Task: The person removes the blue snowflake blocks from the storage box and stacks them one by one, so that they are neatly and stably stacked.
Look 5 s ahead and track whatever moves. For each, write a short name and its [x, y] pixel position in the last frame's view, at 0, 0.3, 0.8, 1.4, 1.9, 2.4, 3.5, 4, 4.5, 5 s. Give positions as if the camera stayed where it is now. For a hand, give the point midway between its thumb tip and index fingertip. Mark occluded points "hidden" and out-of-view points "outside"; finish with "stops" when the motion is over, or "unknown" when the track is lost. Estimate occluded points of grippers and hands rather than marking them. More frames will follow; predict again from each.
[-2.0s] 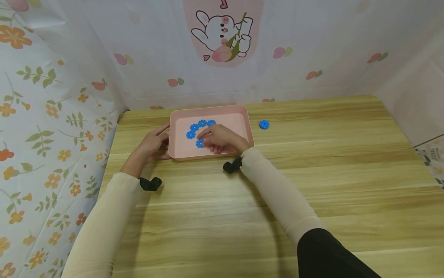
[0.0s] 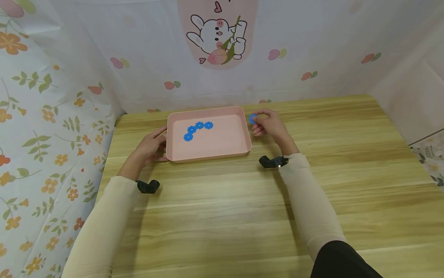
blue snowflake block: [253, 119] [258, 121] [260, 124] stops
right hand: [255, 116] [261, 116] [263, 119] [264, 119] [262, 108] [241, 105] [211, 122] [209, 124] stops

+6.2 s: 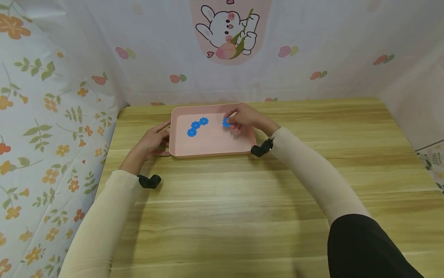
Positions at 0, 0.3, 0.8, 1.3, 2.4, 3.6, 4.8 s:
blue snowflake block: [227, 122] [235, 117] [254, 113] [266, 115] [266, 122] stops
right hand: [228, 121] [237, 116] [256, 109] [270, 112] [271, 119] [242, 104] [207, 118]

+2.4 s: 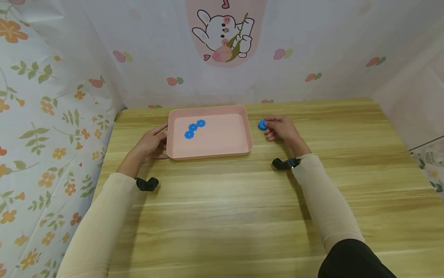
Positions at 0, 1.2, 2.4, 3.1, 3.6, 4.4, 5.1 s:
blue snowflake block: [201, 123] [201, 123] [201, 123] [201, 123] [204, 125] [215, 122] [236, 117]
right hand: [267, 120] [239, 106] [204, 120] [202, 122] [207, 126] [215, 123] [237, 115]

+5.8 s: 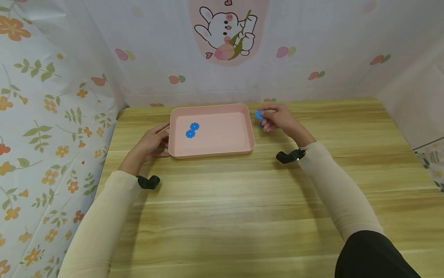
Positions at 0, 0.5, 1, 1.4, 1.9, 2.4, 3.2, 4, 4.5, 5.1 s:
blue snowflake block: [260, 114] [265, 120] stops
blue snowflake block: [194, 127] [194, 127] [194, 127] [194, 127] [194, 127] [194, 127] [194, 127] [194, 127] [195, 126] [202, 121]
right hand: [262, 111] [267, 116] [268, 118] [271, 114] [262, 101] [238, 104] [209, 118] [197, 124] [196, 126] [205, 126]

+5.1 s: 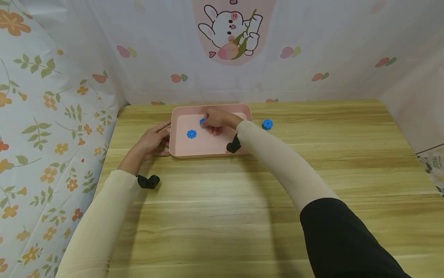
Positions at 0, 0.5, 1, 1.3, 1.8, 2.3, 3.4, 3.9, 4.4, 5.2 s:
blue snowflake block: [203, 121] [217, 114] [228, 117] [237, 115] [254, 114] [266, 116] [267, 123] stops
right hand: [206, 126] [219, 120] [228, 117] [238, 112] [255, 111] [269, 113] [271, 118] [272, 112] [255, 102] [222, 115]

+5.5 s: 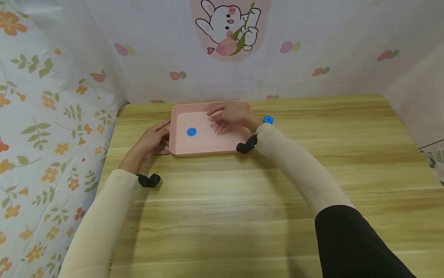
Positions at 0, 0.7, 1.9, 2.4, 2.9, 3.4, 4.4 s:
blue snowflake block: [191, 131] [191, 131] [193, 135] [203, 128] [223, 128] [244, 120] [269, 117]
right hand: [211, 117] [196, 129] [196, 135] [205, 127] [225, 127] [247, 119] [272, 113]

